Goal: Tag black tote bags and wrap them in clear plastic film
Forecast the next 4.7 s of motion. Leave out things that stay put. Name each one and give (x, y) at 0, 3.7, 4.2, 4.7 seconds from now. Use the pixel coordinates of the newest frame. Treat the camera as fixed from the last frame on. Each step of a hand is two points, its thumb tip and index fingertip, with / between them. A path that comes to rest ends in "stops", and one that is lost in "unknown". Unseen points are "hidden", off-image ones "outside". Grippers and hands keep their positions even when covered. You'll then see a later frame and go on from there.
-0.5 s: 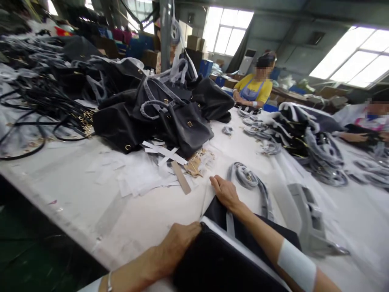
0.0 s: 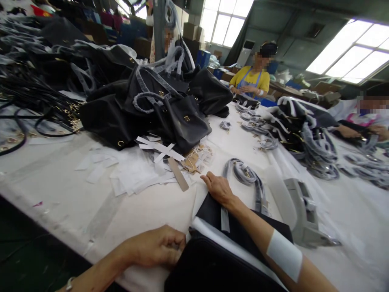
black tote bag with wrapped handles: (228, 253) (263, 220) (263, 220) (230, 232)

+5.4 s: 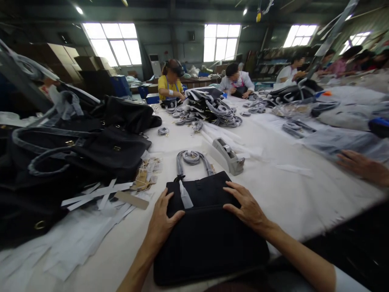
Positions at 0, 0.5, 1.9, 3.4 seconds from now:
black tote bag with wrapped handles: (207, 223) (204, 227) (244, 219) (296, 191)
brown cardboard hang tag: (212, 169) (212, 169) hidden (290, 145)
left hand: (179, 209)/(173, 194) (173, 213)/(162, 204) (213, 243)/(209, 251) (264, 140)/(268, 130)
right hand: (227, 205)/(225, 189) (247, 210)/(246, 198) (287, 232)/(277, 233) (325, 199)/(320, 196)

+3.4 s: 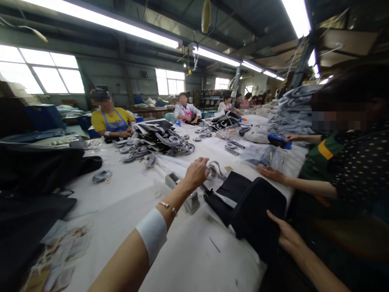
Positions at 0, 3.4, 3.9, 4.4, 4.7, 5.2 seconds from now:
black tote bag with wrapped handles: (248, 207) (239, 209) (238, 212) stops
right hand: (264, 213)/(261, 211) (246, 201)/(242, 197) (223, 192)/(222, 191) (217, 190)/(220, 189) (205, 180)/(207, 180) (206, 185)/(210, 184)

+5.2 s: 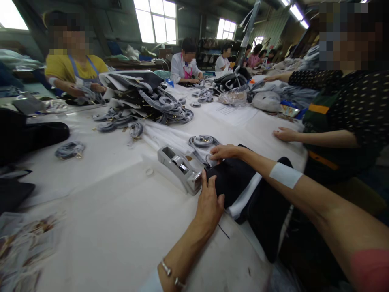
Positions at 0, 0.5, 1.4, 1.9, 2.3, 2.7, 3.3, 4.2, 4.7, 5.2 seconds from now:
black tote bag with wrapped handles: (250, 197) (252, 196) (254, 195) (253, 196) (253, 196) (251, 196) (251, 195) (250, 192) (245, 189) (244, 189)
left hand: (220, 196)/(217, 177) (219, 196)/(215, 176) (219, 196)/(215, 176) (219, 196)/(216, 177) (218, 197)/(217, 181) (219, 197)/(218, 184) (218, 198)/(219, 183) (219, 196)/(219, 184) (250, 225)/(244, 200) (245, 225)/(246, 203)
right hand: (209, 162)/(215, 160) (215, 154)/(217, 154) (231, 182)/(232, 180) (226, 185)/(229, 183) (225, 186)/(228, 183) (225, 186)/(228, 182) (225, 169)/(227, 174) (230, 151)/(232, 150) (245, 169)/(246, 172) (245, 171)/(254, 183)

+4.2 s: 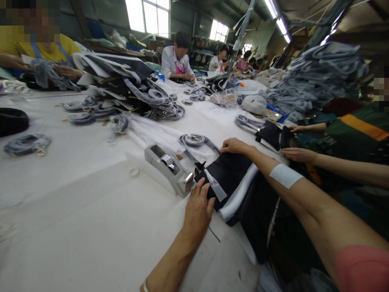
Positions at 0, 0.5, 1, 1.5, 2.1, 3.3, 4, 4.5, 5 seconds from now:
black tote bag with wrapped handles: (240, 193) (236, 191) (236, 190) (239, 189) (243, 192) (282, 221) outside outside outside
left hand: (210, 198)/(210, 185) (241, 228)/(236, 201) (235, 226)/(237, 204) (223, 225)/(220, 198) (219, 197)/(217, 195) (265, 237)/(233, 184) unknown
right hand: (221, 151)/(223, 150) (236, 169)/(237, 172) (236, 172)/(244, 184) (278, 153)/(273, 152) (266, 160)/(261, 165) (309, 176)/(299, 180) (350, 205)/(271, 158) outside/(201, 247) outside/(203, 244)

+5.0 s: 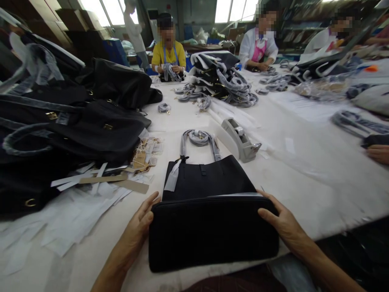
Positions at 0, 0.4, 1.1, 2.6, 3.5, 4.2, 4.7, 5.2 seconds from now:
black tote bag with wrapped handles: (210, 211) (209, 209) (209, 202) (208, 205) (209, 193) stops
brown cardboard hang tag: hidden hidden hidden (232, 148) (232, 138) (223, 138) (214, 151) (216, 148)
left hand: (151, 205)/(156, 192) (176, 173)/(175, 160) (177, 166)/(182, 161) (168, 167)/(168, 158) (218, 152)/(218, 154) (212, 145)/(210, 147) (213, 141)/(207, 140) (214, 149)/(212, 150)
right hand: (257, 206)/(254, 191) (259, 208)/(255, 191) (216, 154)/(216, 150) (220, 149)/(221, 151) (226, 137)/(226, 138) (220, 136)/(219, 137) (210, 146)/(219, 151) (215, 146)/(217, 146)

